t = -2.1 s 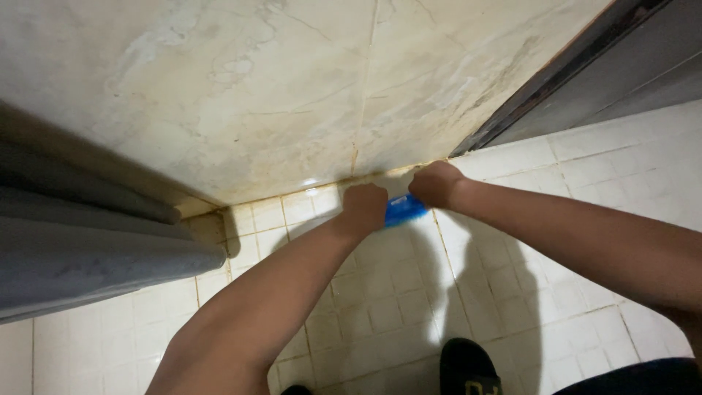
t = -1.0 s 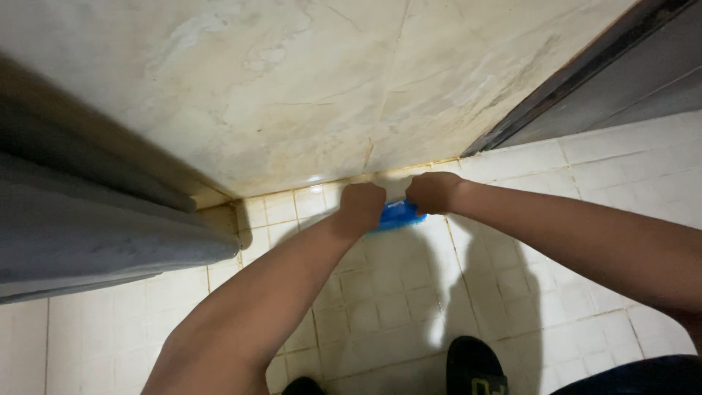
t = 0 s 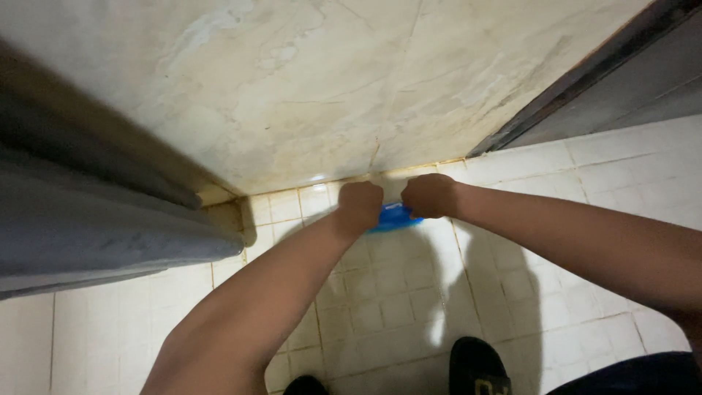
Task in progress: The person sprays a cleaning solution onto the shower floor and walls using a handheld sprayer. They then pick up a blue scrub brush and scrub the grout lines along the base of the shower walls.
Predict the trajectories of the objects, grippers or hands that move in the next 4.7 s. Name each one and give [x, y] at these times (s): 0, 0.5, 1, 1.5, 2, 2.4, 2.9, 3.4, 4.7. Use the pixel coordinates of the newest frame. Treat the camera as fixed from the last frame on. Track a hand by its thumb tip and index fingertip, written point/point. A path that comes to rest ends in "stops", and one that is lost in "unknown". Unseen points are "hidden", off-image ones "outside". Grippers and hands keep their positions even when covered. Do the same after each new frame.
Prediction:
blue scrub brush: [392, 217] [381, 222] [371, 221] [368, 226] [368, 229] [364, 232] stops
left hand: [371, 210]/[371, 208] [361, 217]/[363, 212] [352, 219]/[352, 214] [349, 220]/[350, 214] [347, 228]/[348, 221] [341, 235]/[342, 224] stops
right hand: [412, 218]/[419, 208] [403, 221]/[411, 213] [392, 219]/[399, 212] [386, 226]/[394, 217] [386, 230]/[393, 220] [382, 229]/[392, 219] [380, 231]/[391, 221] stops

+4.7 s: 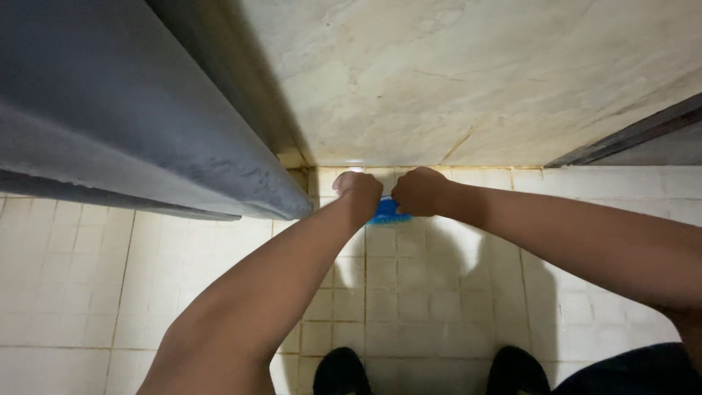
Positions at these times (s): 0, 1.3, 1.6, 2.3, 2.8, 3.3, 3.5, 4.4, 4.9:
blue scrub brush: [383, 211] [375, 219] [369, 223] [366, 227] [367, 229] [368, 235] [365, 234] [370, 237] [373, 235]
left hand: [361, 208]/[362, 199] [353, 215]/[354, 207] [339, 227]/[338, 217] [341, 226]/[339, 219] [349, 218]/[350, 211] [344, 230]/[345, 224] [349, 227]/[349, 220] [355, 228]/[356, 221] [348, 238]/[354, 224]
right hand: [400, 213]/[411, 207] [400, 231]/[399, 211] [394, 229]/[385, 214] [396, 229]/[390, 220] [396, 234]/[391, 220] [397, 239]/[397, 226] [394, 241]/[396, 228] [398, 244]/[404, 231] [406, 242]/[411, 229]

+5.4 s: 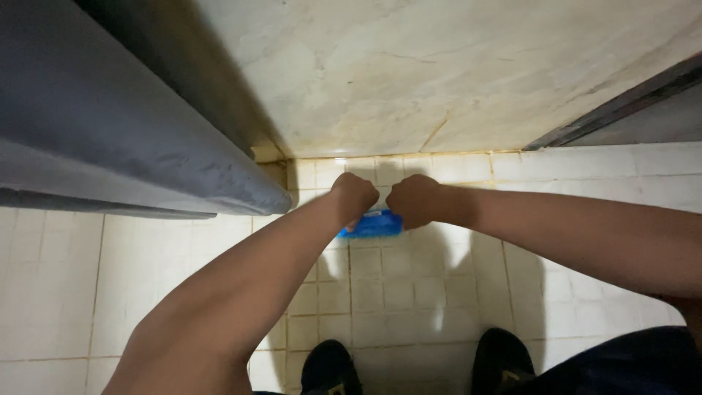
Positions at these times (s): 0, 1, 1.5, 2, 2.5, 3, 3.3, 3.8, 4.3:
right hand: [410, 228]/[411, 215] [412, 214]/[412, 206] [420, 214]/[415, 201] [422, 226]/[412, 211] [408, 237]/[403, 219] [413, 232]/[402, 217] [415, 231]/[404, 216] [415, 229]/[407, 214] [419, 227]/[411, 209]

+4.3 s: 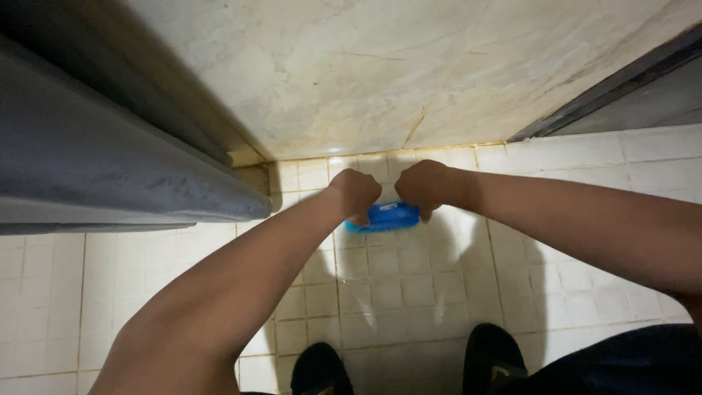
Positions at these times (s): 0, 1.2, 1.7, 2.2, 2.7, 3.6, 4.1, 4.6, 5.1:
right hand: [430, 223]/[421, 204] [422, 220]/[415, 202] [423, 214]/[417, 198] [424, 219]/[417, 204] [423, 217]/[415, 201] [425, 218]/[417, 201] [421, 218]/[414, 202] stops

